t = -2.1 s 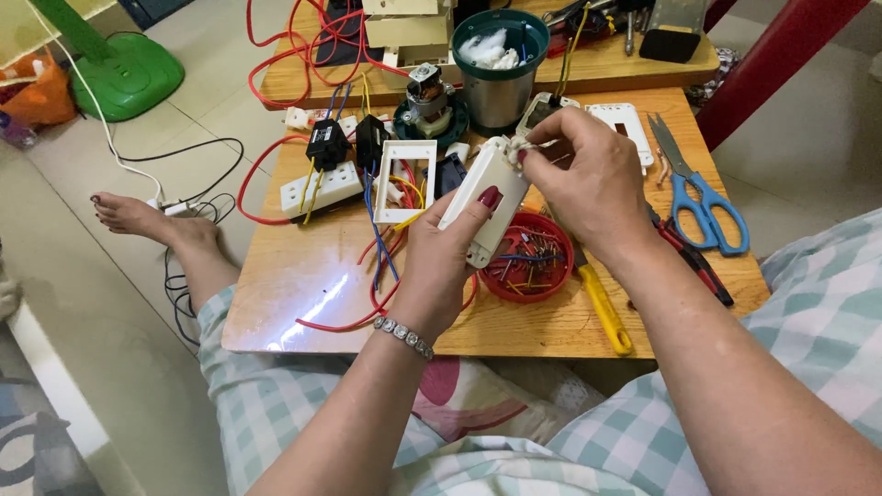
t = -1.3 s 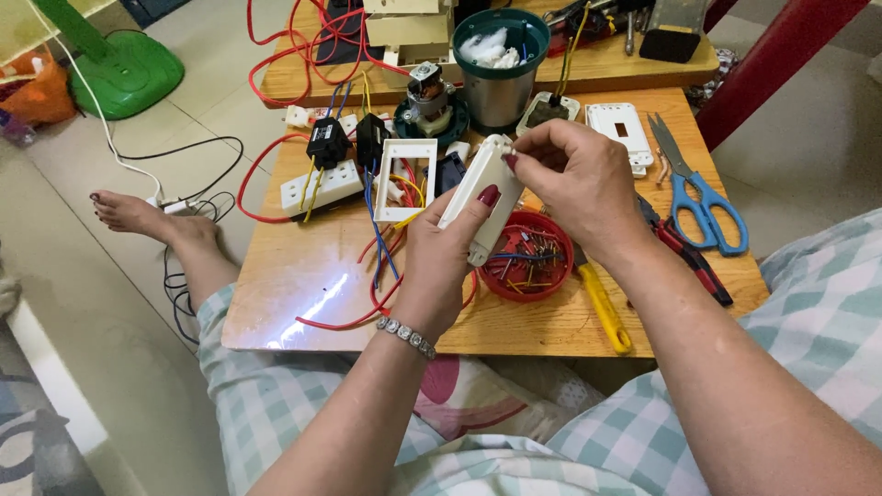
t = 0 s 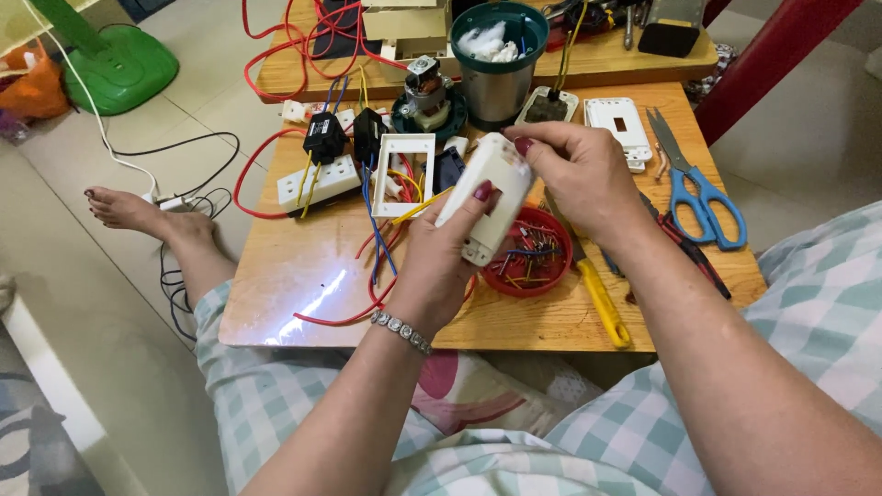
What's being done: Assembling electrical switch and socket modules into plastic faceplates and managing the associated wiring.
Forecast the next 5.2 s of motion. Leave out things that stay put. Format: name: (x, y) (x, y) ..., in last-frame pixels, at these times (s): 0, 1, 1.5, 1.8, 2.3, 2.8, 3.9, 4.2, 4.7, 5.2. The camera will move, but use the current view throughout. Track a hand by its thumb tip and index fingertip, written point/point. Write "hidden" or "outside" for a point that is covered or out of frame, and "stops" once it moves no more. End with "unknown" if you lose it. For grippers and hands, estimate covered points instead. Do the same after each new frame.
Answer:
white plastic switch faceplate: (489, 197) (500, 214) (496, 212) (507, 219) (506, 227) (500, 213) (482, 185) (510, 199) (490, 209) (478, 219)
small white cotton wad: (521, 146) (508, 151) (499, 157) (502, 155) (493, 162) (504, 150) (518, 147) (532, 125) (476, 170) (462, 182)
left hand: (488, 189)/(483, 186) (496, 208)/(488, 188) (499, 209)/(491, 180) (507, 218)/(502, 186) (508, 226)/(504, 196) (493, 202)/(485, 191) (448, 174)/(453, 173) (485, 200)/(472, 183) (491, 207)/(475, 190) (485, 207)/(470, 190)
right hand: (535, 149)/(511, 132) (515, 158)/(519, 138) (509, 162)/(510, 153) (517, 155)/(511, 146) (511, 161)/(500, 162) (510, 159)/(512, 142) (524, 148)/(520, 139) (534, 125)/(541, 112) (492, 173)/(484, 164) (483, 180)/(470, 172)

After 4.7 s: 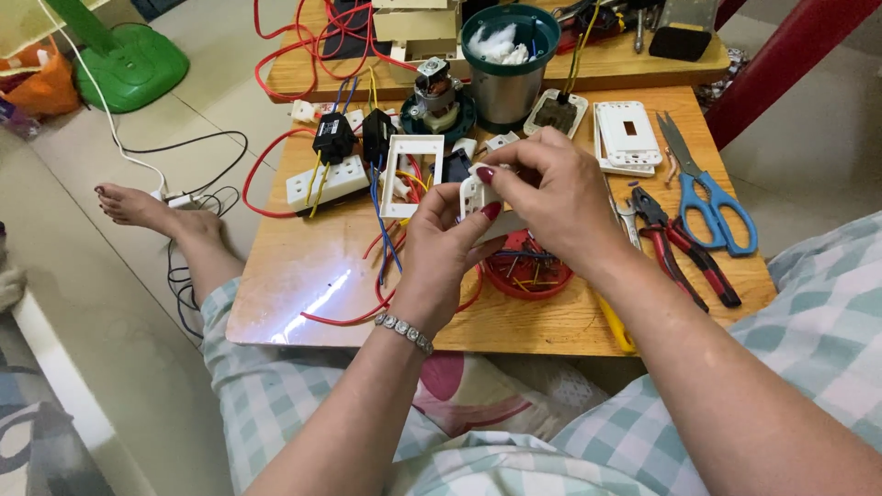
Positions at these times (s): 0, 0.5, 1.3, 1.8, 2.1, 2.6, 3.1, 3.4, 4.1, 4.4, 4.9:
white plastic switch faceplate: (493, 209) (481, 219) (496, 184) (491, 181) (483, 180) (487, 179) (491, 181) (494, 181) (498, 188) (498, 190) (494, 199)
small white cotton wad: (480, 171) (465, 183) (517, 150) (526, 152) (524, 164) (527, 156) (557, 133) (534, 134) (535, 138) (527, 148) (490, 166)
left hand: (494, 208)/(478, 191) (488, 207)/(473, 191) (449, 174)/(457, 158) (440, 171)/(447, 154) (431, 173)/(439, 155) (441, 173)/(451, 152) (441, 174)/(451, 153) (442, 172)/(454, 153) (458, 176)/(471, 153) (482, 181)/(480, 154) (484, 200)/(477, 168)
right hand: (495, 174)/(487, 164) (486, 181)/(473, 173) (535, 151)/(529, 145) (537, 154)/(537, 144) (536, 165)/(537, 160) (537, 164)/(536, 155) (570, 143)/(567, 132) (550, 143)/(547, 129) (555, 143)/(547, 136) (549, 149)/(536, 141) (515, 162)/(497, 157)

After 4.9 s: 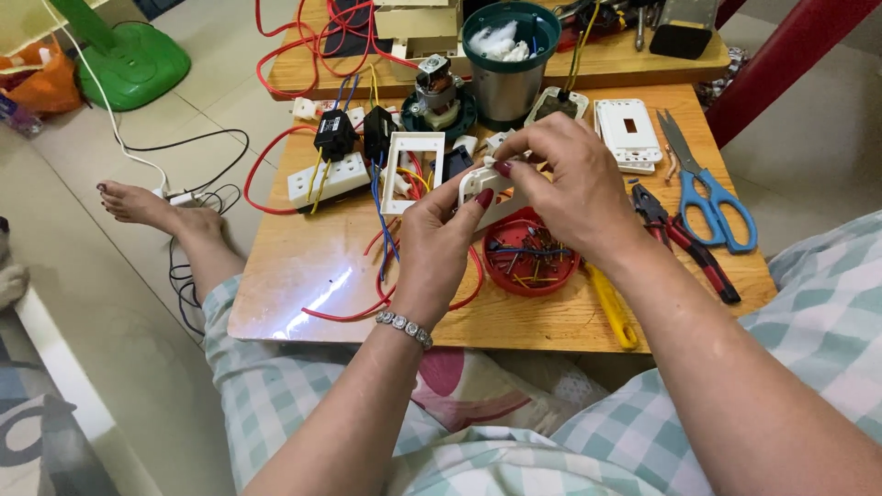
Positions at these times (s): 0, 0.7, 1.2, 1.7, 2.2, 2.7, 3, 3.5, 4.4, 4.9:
white plastic switch faceplate: (496, 197) (504, 189) (512, 215) (501, 220) (500, 217) (491, 213) (480, 203) (478, 203) (479, 189) (473, 187)
small white cotton wad: (492, 164) (554, 149) (521, 153) (501, 169) (519, 154) (516, 156) (506, 162) (506, 168) (504, 165) (496, 161)
left hand: (486, 198)/(479, 166) (483, 194)/(477, 167) (515, 219)/(514, 210) (510, 217)/(506, 212) (508, 215)/(502, 208) (499, 209)/(496, 203) (487, 201)/(483, 191) (490, 203)/(481, 192) (487, 217)/(483, 188) (482, 204)/(476, 184)
right hand: (517, 160)/(499, 155) (573, 154)/(567, 144) (523, 160)/(518, 147) (516, 173)/(508, 161) (529, 158)/(524, 142) (527, 162)/(518, 150) (521, 168)/(514, 157) (527, 166)/(514, 156) (514, 167)/(515, 156) (505, 173)/(497, 154)

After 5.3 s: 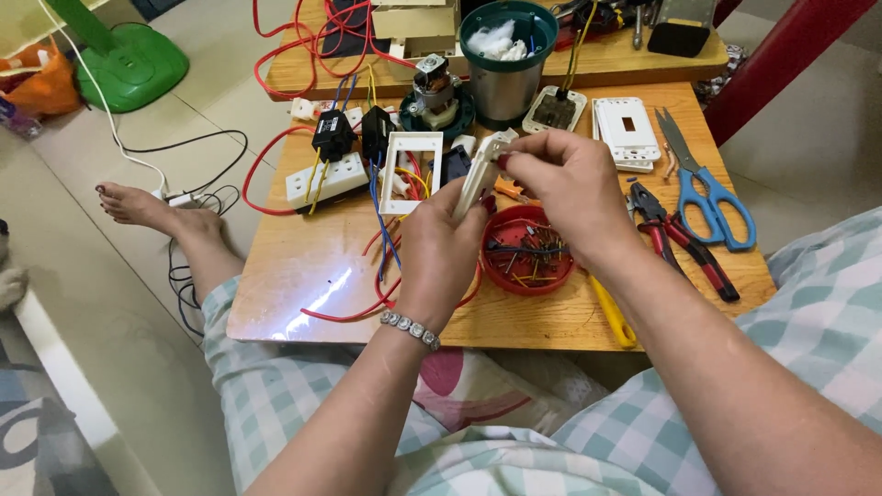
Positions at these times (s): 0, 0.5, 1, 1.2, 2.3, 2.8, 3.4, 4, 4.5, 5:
white plastic switch faceplate: (478, 179) (478, 175) (478, 179) (483, 187) (470, 178) (481, 204) (481, 193) (456, 193) (420, 180) (427, 177)
small white cotton wad: (499, 154) (502, 150) (498, 165) (506, 178) (499, 170) (481, 148) (510, 139) (490, 183) (476, 204) (479, 189)
left hand: (479, 211)/(480, 178) (482, 207)/(479, 177) (478, 213)/(482, 183) (480, 214)/(489, 187) (469, 211)/(473, 180) (494, 222)/(489, 198) (487, 211)/(481, 187) (458, 188)/(456, 179) (413, 172)/(414, 168) (395, 172)/(412, 165)
right hand: (511, 161)/(500, 156) (510, 158)/(517, 141) (508, 171)/(502, 164) (518, 170)/(514, 168) (508, 166)/(498, 161) (502, 155)/(491, 142) (523, 147)/(515, 149) (505, 185)/(497, 177) (492, 208)/(485, 196) (492, 189)/(491, 181)

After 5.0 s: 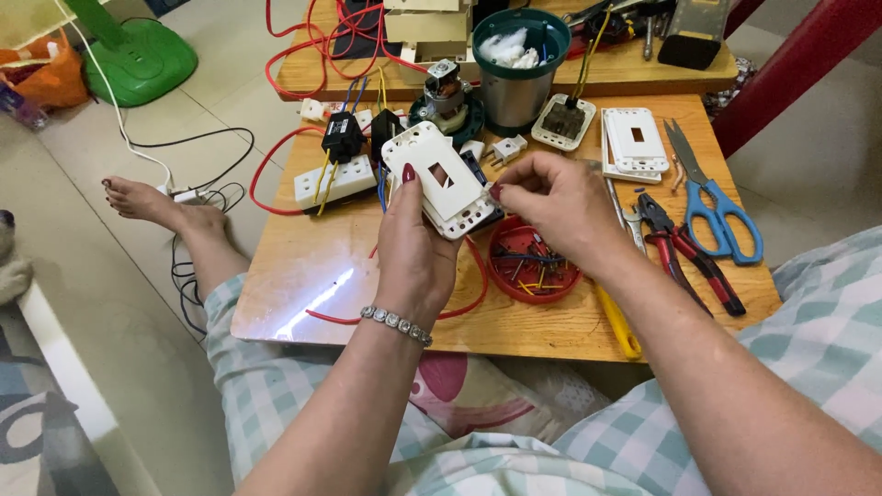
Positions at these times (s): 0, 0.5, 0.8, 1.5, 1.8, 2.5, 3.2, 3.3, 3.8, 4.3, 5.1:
white plastic switch faceplate: (438, 179) (449, 174) (451, 169) (465, 157) (464, 156) (467, 147) (451, 147) (446, 153) (437, 154) (436, 158) (443, 162)
small white cotton wad: (491, 193) (495, 187) (487, 200) (496, 215) (500, 196) (495, 190) (501, 185) (521, 176) (478, 195) (473, 193) (485, 194)
left hand: (406, 174)/(423, 167) (422, 171)/(438, 164) (428, 162)/(444, 158) (440, 153)/(456, 143) (442, 153)/(459, 143) (450, 147)/(469, 137) (423, 142)/(446, 133) (417, 148)/(440, 140) (432, 155)/(436, 145) (434, 158)/(434, 147) (445, 159)/(446, 149)
right hand: (504, 193)/(502, 186) (495, 194)/(500, 186) (491, 205)/(496, 194) (492, 204)/(491, 201) (504, 199)/(502, 190) (498, 193)/(499, 187) (512, 192)/(507, 181) (530, 178)/(529, 161) (491, 197)/(482, 184) (485, 202)/(480, 189) (497, 194)/(499, 179)

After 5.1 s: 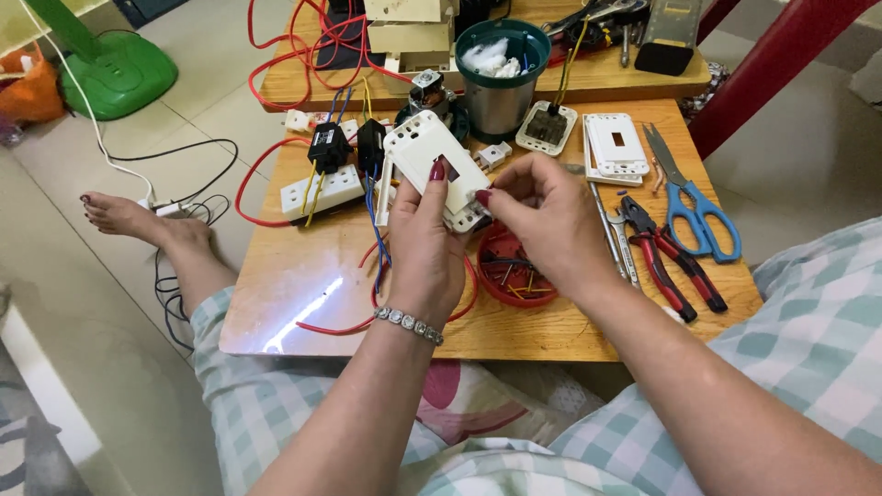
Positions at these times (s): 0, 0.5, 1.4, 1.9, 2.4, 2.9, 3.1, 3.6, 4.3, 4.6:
small white cotton wad: (480, 201) (477, 196) (471, 211) (482, 207) (478, 207) (478, 207) (466, 217) (476, 209) (481, 210) (471, 221)
right hand: (491, 201)/(493, 187) (482, 210)/(477, 180) (474, 214)/(471, 204) (477, 208)/(485, 200) (479, 207)/(489, 205) (478, 209)/(487, 205) (468, 219)/(476, 213) (482, 211)/(487, 201) (486, 213)/(483, 203) (470, 228)/(471, 213)

